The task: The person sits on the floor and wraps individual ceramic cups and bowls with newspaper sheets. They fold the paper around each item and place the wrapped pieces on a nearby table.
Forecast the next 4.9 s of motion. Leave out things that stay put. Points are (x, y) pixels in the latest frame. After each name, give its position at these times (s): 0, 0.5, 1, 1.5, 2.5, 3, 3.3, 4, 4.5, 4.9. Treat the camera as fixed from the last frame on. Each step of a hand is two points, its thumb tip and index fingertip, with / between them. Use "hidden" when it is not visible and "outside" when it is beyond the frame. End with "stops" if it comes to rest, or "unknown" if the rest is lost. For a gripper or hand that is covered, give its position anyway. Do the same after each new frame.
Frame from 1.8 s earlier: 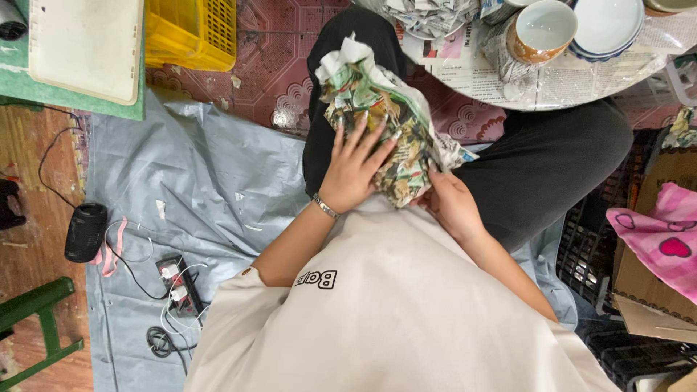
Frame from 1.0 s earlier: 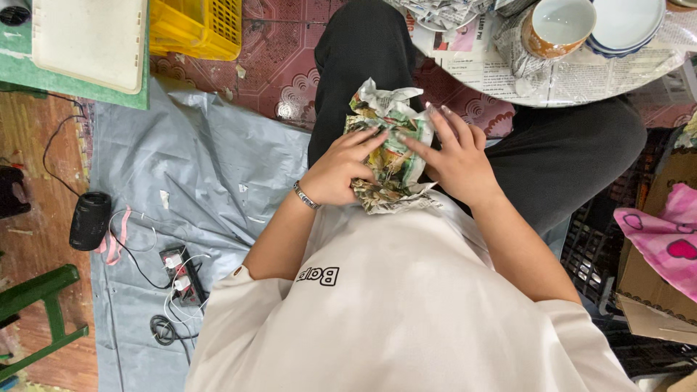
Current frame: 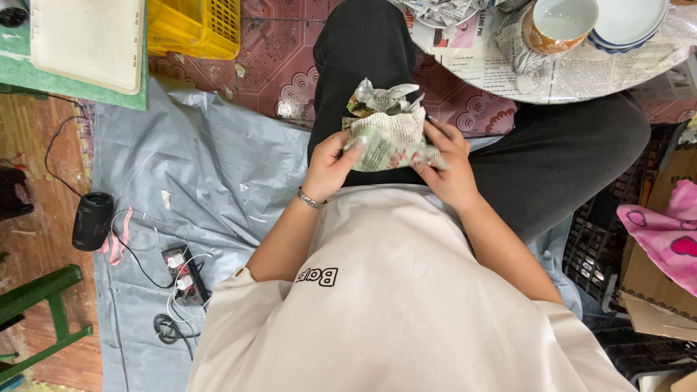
left hand: (363, 145)/(364, 135) (364, 127)/(364, 117) (368, 142)/(369, 131) (370, 144)/(364, 121) (342, 108)/(345, 85) (349, 114)/(346, 104) (349, 121)/(352, 107) (355, 123)/(358, 105) (348, 124)/(337, 121) (337, 104)/(335, 83)
right hand: (412, 168)/(411, 149) (404, 175)/(410, 124) (410, 154)/(417, 144) (409, 123)/(407, 111) (410, 113)/(408, 103) (407, 116)/(407, 109) (408, 117)/(404, 106) (410, 124)/(402, 109) stops

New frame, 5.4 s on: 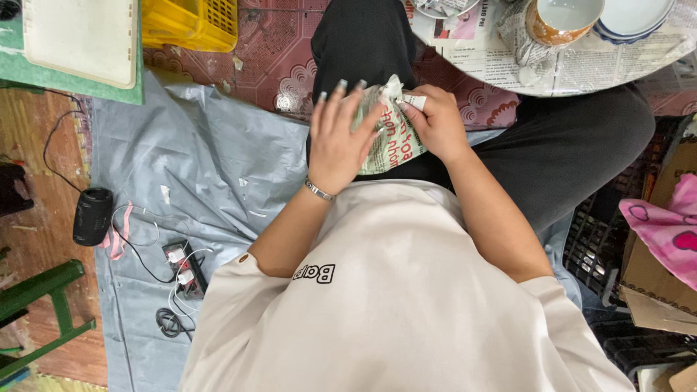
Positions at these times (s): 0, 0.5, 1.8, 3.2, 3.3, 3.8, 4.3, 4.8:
colorful printed newspaper sheet: (387, 131) (390, 126) (382, 110) (371, 127) (373, 138) (368, 119) stops
left hand: (376, 134)/(379, 100) (382, 133)/(351, 82) (399, 145)/(376, 98) (346, 192)/(347, 125) (349, 176)/(343, 125) (338, 136)/(337, 107) (338, 143)/(352, 126) (348, 112)/(335, 118)
right hand: (402, 108)/(401, 101) (400, 118)/(403, 105) (406, 100)/(412, 80) (407, 148)/(390, 127) (408, 141)/(400, 126) (410, 129)/(379, 125) (402, 147)/(377, 131) (397, 122)/(393, 116)

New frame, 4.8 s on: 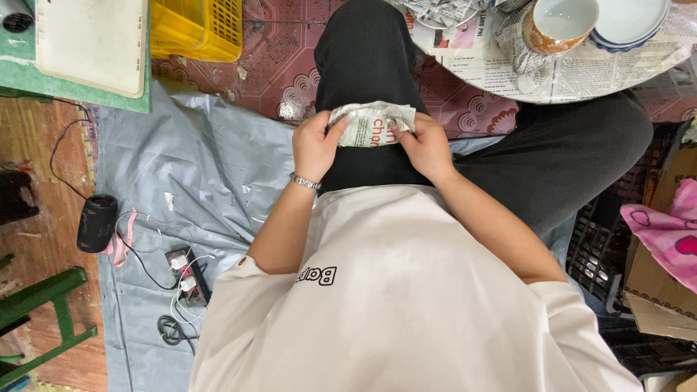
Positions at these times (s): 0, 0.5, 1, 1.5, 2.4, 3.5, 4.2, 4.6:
colorful printed newspaper sheet: (370, 125) (381, 117) (382, 119) (357, 103) (361, 109) hidden hidden hidden
left hand: (348, 119)/(336, 125) (378, 126)/(376, 90) (383, 133)/(379, 94) (387, 143)/(376, 104) (362, 127)/(358, 94) outside outside outside
right hand: (396, 129)/(392, 123) (397, 116)/(404, 121) (401, 126)/(398, 127) (377, 150)/(372, 117) (453, 29)/outside outside outside outside

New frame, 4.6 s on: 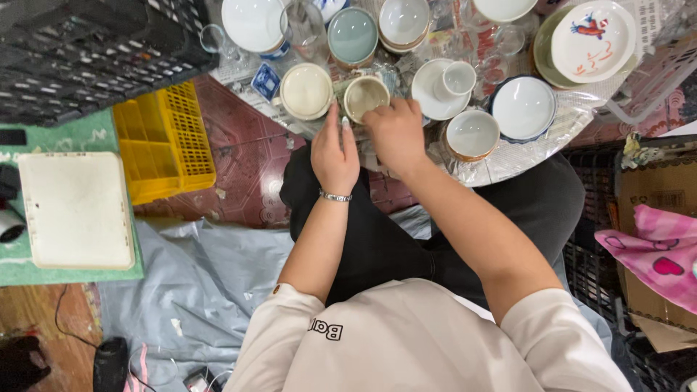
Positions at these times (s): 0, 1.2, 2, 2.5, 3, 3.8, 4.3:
cream ceramic cup: (366, 99) (372, 84) stops
newspaper-wrapped cup: hidden outside outside outside outside (417, 32) (427, 219)
left hand: (349, 125)/(333, 100) (313, 50)/(303, 28) (372, 23)/(376, 7) (359, 9)/(361, 1) (361, 14)/(363, 6) (333, 58)/(344, 40) (405, 201)/(418, 174)
right hand: (370, 127)/(371, 124) outside outside outside outside (439, 56)/(432, 36) (434, 222)/(433, 201)

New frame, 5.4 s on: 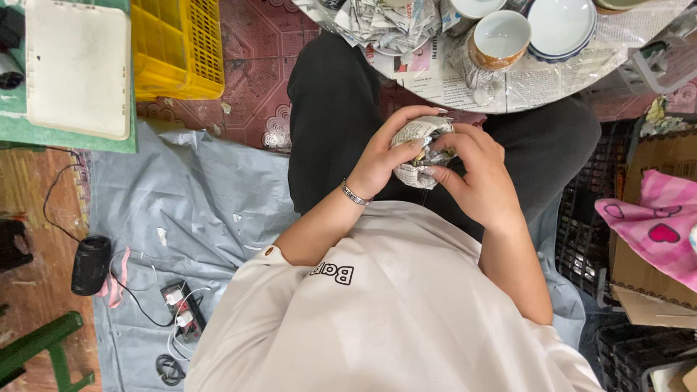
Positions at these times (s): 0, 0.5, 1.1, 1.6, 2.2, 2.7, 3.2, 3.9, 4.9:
newspaper-wrapped cup: (423, 150) (429, 153) (419, 152) (420, 154) (425, 139) (431, 67) (430, 58) stops
crumpled black-and-white newspaper piece: hidden (459, 134) (458, 160) (493, 144) (448, 193) (430, 127) (422, 130) (438, 147) (459, 133)
left hand: (418, 146)/(433, 113) (432, 151)/(444, 122) (410, 128)/(436, 119) (398, 133)/(435, 118) (430, 134)/(427, 115) (407, 110)/(389, 73) (416, 81)/(412, 63) (428, 144)/(430, 139) (422, 126)/(427, 112)
right hand: (429, 173)/(438, 147) (436, 159)/(447, 146) (479, 149)/(489, 153) (538, 128)/(533, 142) (428, 145)/(428, 126) (438, 85)/(447, 84) (435, 87)/(445, 80) (456, 145)/(460, 131) (484, 138)/(484, 126)

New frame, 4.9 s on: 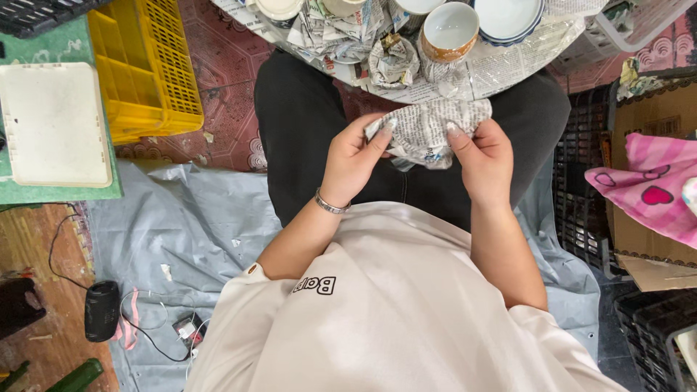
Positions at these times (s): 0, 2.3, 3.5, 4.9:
newspaper-wrapped cup: (392, 62) (392, 62) (388, 93) (393, 98)
left hand: (389, 130)/(394, 115) outside (379, 99)/(371, 53) (387, 90)/(389, 70)
right hand: (453, 132)/(452, 119) (401, 122)/(404, 95) (398, 102)/(403, 63) (413, 98)/(422, 55)

